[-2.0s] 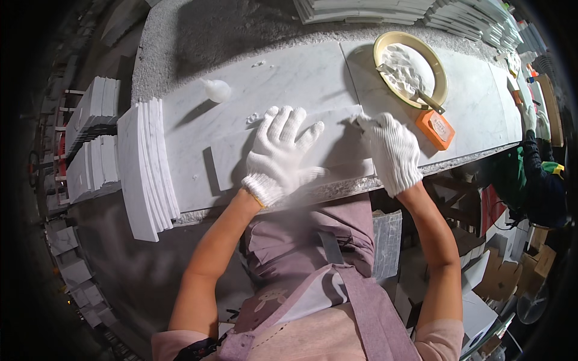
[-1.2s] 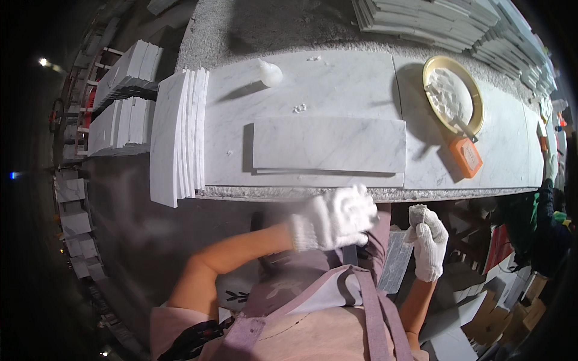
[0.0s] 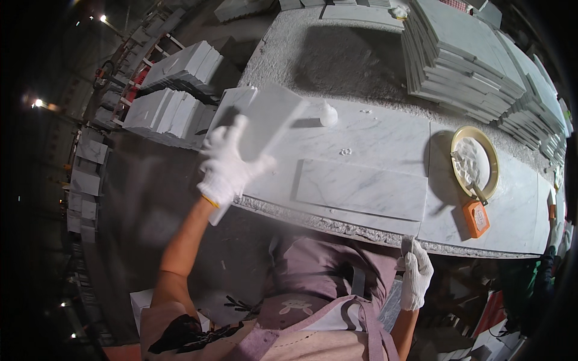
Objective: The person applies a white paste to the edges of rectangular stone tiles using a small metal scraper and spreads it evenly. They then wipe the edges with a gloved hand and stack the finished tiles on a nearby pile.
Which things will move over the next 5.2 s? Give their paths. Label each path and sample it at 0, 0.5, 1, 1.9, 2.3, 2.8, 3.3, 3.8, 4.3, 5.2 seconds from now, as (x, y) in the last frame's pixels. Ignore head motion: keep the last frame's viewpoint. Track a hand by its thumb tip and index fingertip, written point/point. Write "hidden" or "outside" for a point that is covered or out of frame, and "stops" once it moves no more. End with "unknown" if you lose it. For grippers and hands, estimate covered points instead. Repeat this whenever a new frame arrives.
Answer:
rectangular white marble tile: (253, 144) (224, 143) (220, 140) stops
rectangular white marble tile: (363, 190) (363, 190) (365, 191) (393, 192) stops
folded gray sandpaper: (407, 245) (402, 231) (397, 113) stops
small metal scraper: (478, 192) (478, 192) (478, 192) (478, 192) (479, 191) (469, 181) (464, 177) (423, 202) (379, 187) (396, 251)
left hand: (269, 164)/(240, 117) (240, 135)/(218, 109) (359, 223)/(362, 188) (338, 196)/(337, 177) (335, 195)/(336, 179) (335, 195)/(337, 180) (336, 196)/(337, 180) (341, 196)/(340, 185) (341, 197)/(339, 189) (337, 119)/(316, 108)
right hand: (408, 251)/(411, 240) (403, 241)/(409, 226) (399, 204)/(412, 185) (480, 238)/(492, 233) (486, 197)/(489, 189) (473, 190)/(475, 183) (474, 191)/(474, 187) (434, 215)/(435, 207) (390, 202)/(394, 191) (379, 259)/(374, 254)

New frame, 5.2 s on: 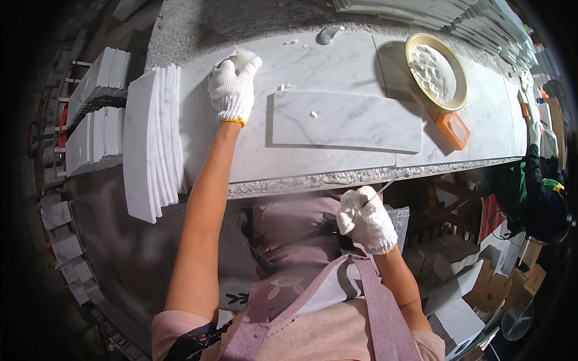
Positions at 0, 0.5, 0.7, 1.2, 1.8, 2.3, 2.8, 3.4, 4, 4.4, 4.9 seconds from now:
small metal scraper: (379, 192) (373, 162) (358, 139) (353, 146) (324, 126) (321, 115) (324, 112) (319, 111) (315, 112) (323, 129) (323, 135)
small white squeeze bottle: (244, 61) (261, 134) (266, 139) (244, 161) (281, 146) (281, 145) (281, 145) (281, 143) (281, 142) (281, 140) (274, 137)
left hand: (259, 63)/(232, 59) (279, 135)/(267, 130) (280, 142)/(270, 130) (250, 167)/(250, 158) (302, 152)/(283, 130) (299, 153)/(281, 133) (299, 152)/(284, 134) (297, 149)/(287, 137) (295, 149)/(284, 135) (295, 149)/(284, 134) (284, 144)/(273, 131)
right hand: (362, 207)/(354, 201) (367, 174)/(361, 164) (363, 160)/(365, 133) (358, 165)/(360, 142) (338, 147)/(330, 122) (331, 136)/(326, 115) (337, 135)/(329, 112) (329, 134)/(327, 111) (328, 134)/(323, 110) (333, 151)/(328, 127) (335, 160)/(332, 137)

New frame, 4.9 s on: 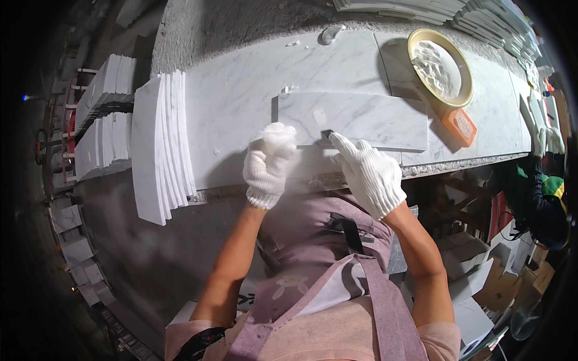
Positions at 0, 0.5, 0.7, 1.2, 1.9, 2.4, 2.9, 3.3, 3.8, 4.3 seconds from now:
small metal scraper: (328, 135) (308, 147) (309, 153) (309, 153) (310, 152) (311, 152) (311, 152) (312, 151) (355, 166) (352, 165)
small white squeeze bottle: (279, 139) (269, 122) (273, 120) (281, 120) (283, 119) (285, 119) (286, 120) (284, 120) (252, 161) (256, 168)
left hand: (290, 145)/(278, 133) (274, 125)/(263, 103) (272, 126)/(269, 106) (274, 123)/(280, 105) (277, 122)/(281, 105) (277, 118)/(282, 105) (280, 119)/(284, 107) (276, 122)/(282, 104) (249, 162)/(250, 148) (251, 167)/(256, 155)
right hand: (341, 160)/(337, 137) (327, 179)/(318, 147) (321, 178)/(317, 150) (320, 179)/(317, 153) (322, 180)/(319, 152) (320, 179)/(319, 153) (320, 179)/(319, 154) (328, 181)/(323, 151) (358, 191)/(360, 164) (352, 188)/(357, 165)

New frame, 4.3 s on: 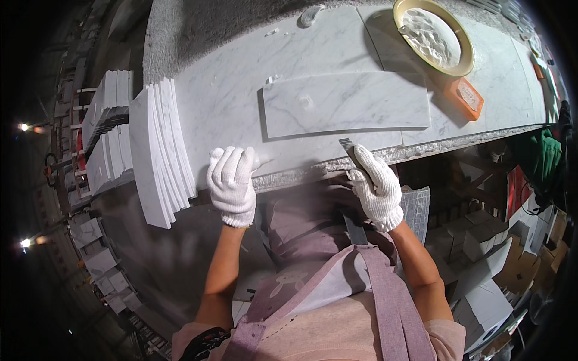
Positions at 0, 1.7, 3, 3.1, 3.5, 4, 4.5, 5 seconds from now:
small white squeeze bottle: (252, 163) (245, 165) (226, 145) (222, 139) (220, 78) (220, 40) (227, 222) (236, 219)
left hand: (248, 162)/(249, 150) (242, 169)/(242, 150) (229, 147)/(221, 132) (224, 141)/(216, 127) (226, 84)/(215, 69) (227, 51)/(216, 39) (238, 218)/(220, 211) (242, 216)/(226, 212)
right hand: (352, 174)/(355, 149) (359, 175)/(354, 146) (356, 173)/(352, 148) (356, 175)/(352, 149) (356, 174)/(355, 148) (365, 171)/(362, 146) (362, 171)/(360, 145) (356, 177)/(352, 150)

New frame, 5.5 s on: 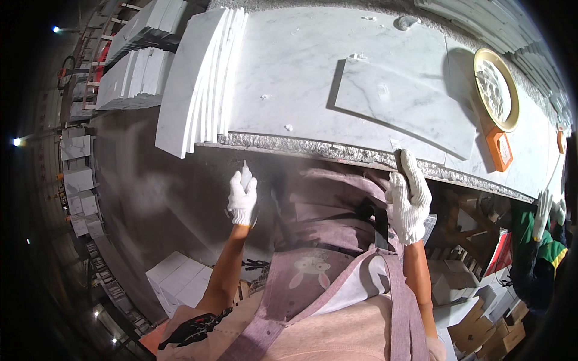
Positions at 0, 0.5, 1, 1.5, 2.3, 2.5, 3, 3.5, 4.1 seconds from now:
small metal scraper: (397, 155) (397, 152) (390, 176) (374, 166) (373, 163) (377, 163) (386, 161) (405, 175) (450, 133)
small white squeeze bottle: (246, 178) (290, 75) (311, 40) (319, 39) stops
left hand: (253, 178)/(237, 170) (302, 85)/(284, 69) (320, 50)/(299, 35) (350, 104)/(342, 69) (385, 125)/(374, 71) (382, 103)/(378, 71) (373, 115)/(381, 93) (399, 154)/(410, 129) (388, 134)/(390, 90)
right hand: (397, 179)/(400, 152) (395, 177)/(409, 148) (391, 192)/(387, 183) (380, 182)/(376, 173) (380, 181)/(376, 170) (383, 179)/(379, 169) (390, 178)/(389, 167) (410, 186)/(407, 176) (445, 154)/(444, 141)

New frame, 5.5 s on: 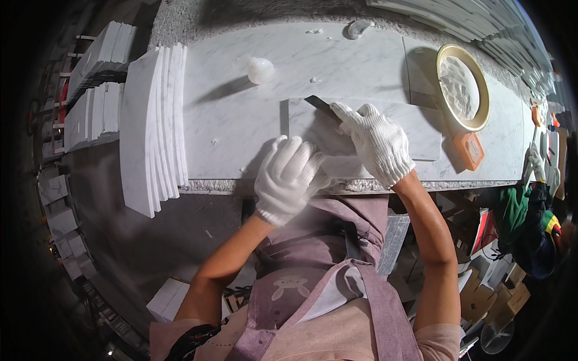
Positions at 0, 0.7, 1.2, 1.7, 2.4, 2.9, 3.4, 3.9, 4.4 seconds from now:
rectangular white marble tile: (367, 128) (367, 128) (367, 129) (367, 129) (367, 129) (367, 129) (370, 127) (368, 144) (349, 142)
small metal scraper: (323, 107) (322, 109) (331, 179) (351, 183) (378, 189) (357, 189) (385, 163) (408, 140) (426, 121)
left hand: (321, 177)/(317, 157) (321, 175)/(314, 161) (307, 170)/(298, 153) (341, 163)/(343, 137) (322, 182)/(328, 151) (306, 179)/(312, 161) (286, 183)/(281, 167) (306, 182)/(302, 155) (305, 171)/(303, 137)
right hand: (353, 129)/(336, 105) (355, 121)/(333, 104) (368, 179)/(348, 165) (372, 225)/(368, 226) (373, 208)/(368, 201) (356, 194)/(361, 184) (320, 157)/(330, 138) (353, 182)/(355, 162) (429, 139)/(435, 135)

